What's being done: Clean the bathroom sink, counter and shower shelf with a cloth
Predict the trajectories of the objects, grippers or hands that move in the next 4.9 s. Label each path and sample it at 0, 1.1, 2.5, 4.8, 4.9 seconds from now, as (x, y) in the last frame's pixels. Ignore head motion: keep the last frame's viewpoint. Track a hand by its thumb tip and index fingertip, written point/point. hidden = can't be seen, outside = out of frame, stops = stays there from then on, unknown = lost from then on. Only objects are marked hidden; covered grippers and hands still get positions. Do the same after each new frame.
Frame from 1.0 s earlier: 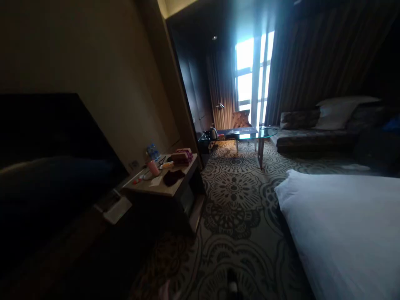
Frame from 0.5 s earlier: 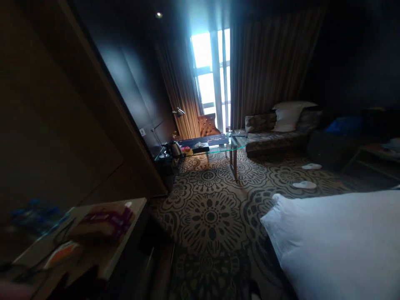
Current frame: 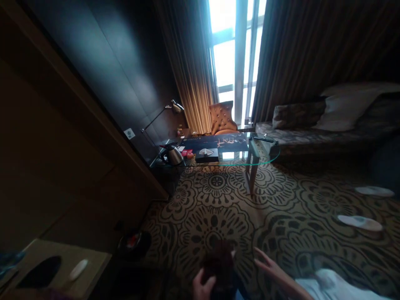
dark red cloth: (219, 262) (231, 146) (197, 137) (235, 141) (234, 141)
left hand: (227, 253)/(225, 248) (194, 155)/(192, 158) (192, 155)/(193, 159) (234, 139)/(236, 137) (221, 144)/(222, 144)
right hand: (244, 237)/(240, 236) (236, 157)/(234, 156) (196, 145)/(194, 145) (237, 148)/(235, 148) (235, 149)/(233, 148)

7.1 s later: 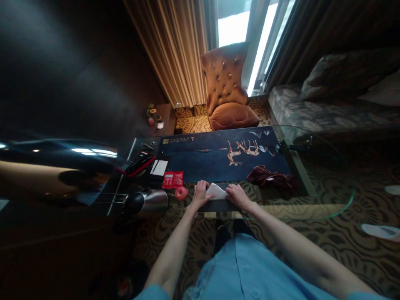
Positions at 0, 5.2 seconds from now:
white slipper: (381, 232) outside
left hand: (214, 195)/(210, 186) (392, 197)/(385, 195)
right hand: (227, 197)/(227, 196) outside

